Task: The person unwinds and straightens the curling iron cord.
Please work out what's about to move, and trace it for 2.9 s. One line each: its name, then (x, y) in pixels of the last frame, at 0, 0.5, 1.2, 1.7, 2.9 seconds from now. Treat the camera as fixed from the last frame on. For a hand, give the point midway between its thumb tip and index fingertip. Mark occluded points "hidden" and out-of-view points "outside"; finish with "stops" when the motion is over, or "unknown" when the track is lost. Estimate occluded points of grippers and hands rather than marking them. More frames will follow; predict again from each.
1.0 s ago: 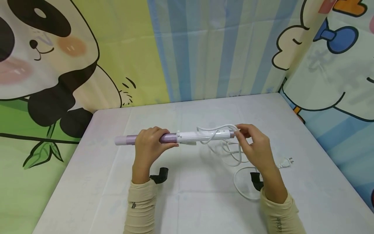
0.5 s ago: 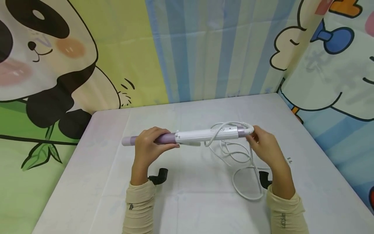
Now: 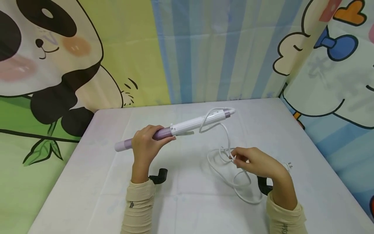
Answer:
white and purple curling iron with cord: (177, 129) (178, 137) (175, 147) (144, 115) (113, 131)
left hand: (167, 135) (168, 142) (160, 149) (139, 125) (108, 138)
right hand: (232, 161) (247, 139) (261, 126) (247, 131) (245, 133)

